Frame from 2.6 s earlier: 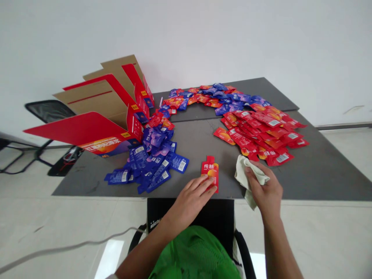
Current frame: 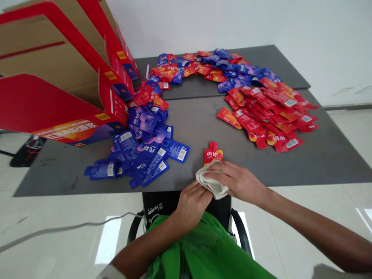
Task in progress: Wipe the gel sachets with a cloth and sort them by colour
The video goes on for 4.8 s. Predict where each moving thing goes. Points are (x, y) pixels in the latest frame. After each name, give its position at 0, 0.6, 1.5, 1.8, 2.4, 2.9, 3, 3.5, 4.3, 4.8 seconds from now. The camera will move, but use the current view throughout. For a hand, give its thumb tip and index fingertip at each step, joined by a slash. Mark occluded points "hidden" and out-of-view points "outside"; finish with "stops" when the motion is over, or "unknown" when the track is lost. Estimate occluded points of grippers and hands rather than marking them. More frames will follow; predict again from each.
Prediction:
white cloth: (211, 180) (214, 178) (255, 170) (257, 172) (257, 172) (257, 170) (259, 163) (217, 157) (218, 137) (215, 160)
red gel sachet: (213, 159) (214, 157) (217, 163) (215, 164) (220, 153) (221, 157) stops
left hand: (214, 192)/(216, 194) (215, 191)/(218, 191) (222, 154)/(209, 139) (222, 158)/(210, 139) (226, 154)/(228, 153) (217, 188)/(221, 178) (219, 192)/(222, 181) (215, 190)/(221, 184) stops
right hand: (218, 178)/(204, 172) (223, 174)/(208, 166) (254, 165)/(257, 153) (256, 167)/(258, 158) (257, 166)/(259, 157) (256, 162)/(258, 153) (257, 158)/(258, 147) (225, 158)/(212, 151) (222, 139)/(214, 130) (221, 159)/(209, 152)

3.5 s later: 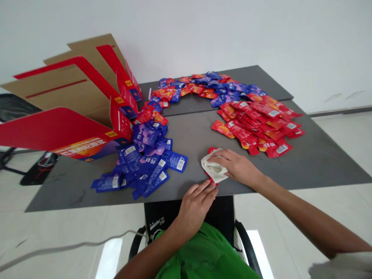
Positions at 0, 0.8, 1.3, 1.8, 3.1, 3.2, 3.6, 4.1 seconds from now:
white cloth: (213, 166) (213, 147) (211, 168) (242, 160) (253, 174) stops
red gel sachet: (213, 165) (215, 165) (214, 165) (215, 162) (222, 148) (236, 137) (247, 121) (230, 109)
left hand: (214, 198)/(219, 192) (215, 197)/(219, 191) (216, 196)/(219, 192) (221, 177)/(220, 168) (221, 144)/(219, 158) (238, 132)/(234, 148) (255, 121)/(252, 132) (235, 107)/(234, 116)
right hand: (221, 167)/(208, 160) (217, 149)/(209, 141) (218, 168)/(205, 161) (242, 159)/(242, 146) (253, 171)/(252, 161) stops

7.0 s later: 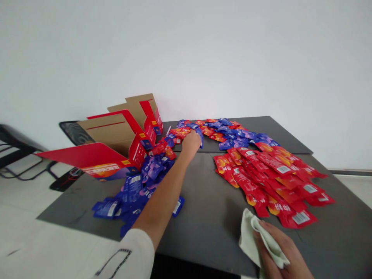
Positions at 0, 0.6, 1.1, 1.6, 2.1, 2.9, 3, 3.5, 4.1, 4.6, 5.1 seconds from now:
white cloth: (257, 242) (260, 241) (254, 238) (207, 212) (203, 231) (206, 214) (207, 198) (204, 232) (210, 200) (209, 196) (243, 226)
blue gel sachet: (198, 137) (208, 212) (209, 217) (210, 229) (209, 212) (209, 220) (208, 220) (209, 213) (208, 219) stops
left hand: (196, 134)/(195, 136) (202, 208)/(201, 218) (220, 267)/(217, 241) (217, 271)/(217, 251) (215, 269)/(214, 257) (215, 268)/(214, 256) (214, 268)/(214, 256) (214, 267)/(212, 258) (215, 268)/(214, 256) (215, 269)/(215, 257) (214, 207)/(204, 191)
right hand: (257, 244)/(259, 226) (257, 236)/(262, 222) (250, 230)/(251, 216) (214, 216)/(200, 204) (210, 235)/(197, 224) (213, 219)/(200, 207) (211, 201)/(202, 191) (211, 238)/(198, 225) (215, 204)/(204, 187) (211, 201)/(205, 189) (243, 222)/(244, 207)

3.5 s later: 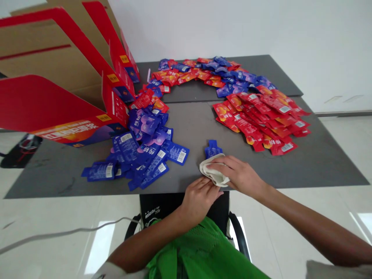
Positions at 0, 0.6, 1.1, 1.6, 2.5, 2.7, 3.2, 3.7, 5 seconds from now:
white cloth: (213, 170) (221, 144) (212, 143) (250, 160) (254, 168) (251, 169) (212, 172) (222, 141) (248, 151)
blue gel sachet: (214, 157) (215, 161) (215, 162) (215, 161) (220, 162) (217, 164) (216, 160) (215, 164) (216, 155)
left hand: (223, 190)/(220, 186) (224, 191)/(222, 184) (224, 191)/(223, 185) (219, 151)/(208, 139) (218, 171)/(228, 172) (216, 187)/(223, 181) (216, 196)/(220, 189) (214, 194)/(220, 189) (218, 166)/(216, 169)
right hand: (219, 174)/(208, 167) (225, 147)/(216, 133) (215, 147)/(208, 138) (251, 157)/(252, 145) (254, 165)/(256, 156) (251, 164)/(252, 155) (220, 174)/(207, 168) (225, 144)/(218, 130) (248, 148)/(248, 137)

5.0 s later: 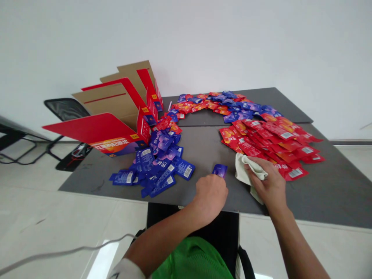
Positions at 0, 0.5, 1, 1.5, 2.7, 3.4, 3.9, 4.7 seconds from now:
blue gel sachet: (219, 174) (206, 179) (165, 152) (157, 142) hidden hidden hidden hidden
left hand: (220, 184)/(219, 188) (204, 174)/(202, 192) (161, 148)/(163, 161) (153, 137)/(156, 146) (166, 143)/(166, 154) (235, 116)/(231, 118) (237, 118)/(231, 115) (234, 116)/(229, 112)
right hand: (247, 168)/(248, 158) (244, 177)/(241, 166) (244, 176)/(241, 166) (245, 176)/(243, 166) (244, 175)/(243, 165) (245, 173)/(242, 166) stops

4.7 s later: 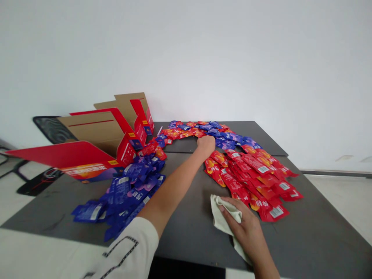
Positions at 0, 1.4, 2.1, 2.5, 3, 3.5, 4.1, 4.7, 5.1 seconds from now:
white cloth: (224, 217) (228, 214) (196, 191) (188, 222) (182, 229) (194, 197) (196, 187) (226, 216) (224, 216)
left hand: (216, 146)/(212, 142) (196, 268)/(199, 243) (192, 260)/(195, 247) (191, 262)/(193, 253) (191, 262)/(193, 254) (189, 263)/(193, 254) (189, 262)/(193, 254) (201, 205)/(192, 194) (202, 205)/(201, 194)
right hand: (223, 209)/(221, 200) (226, 206)/(229, 196) (202, 193)/(194, 183) (193, 222)/(183, 213) (190, 233)/(178, 221) (199, 201)/(191, 187) (201, 190)/(194, 179) (225, 213)/(226, 200) (225, 212)/(224, 201)

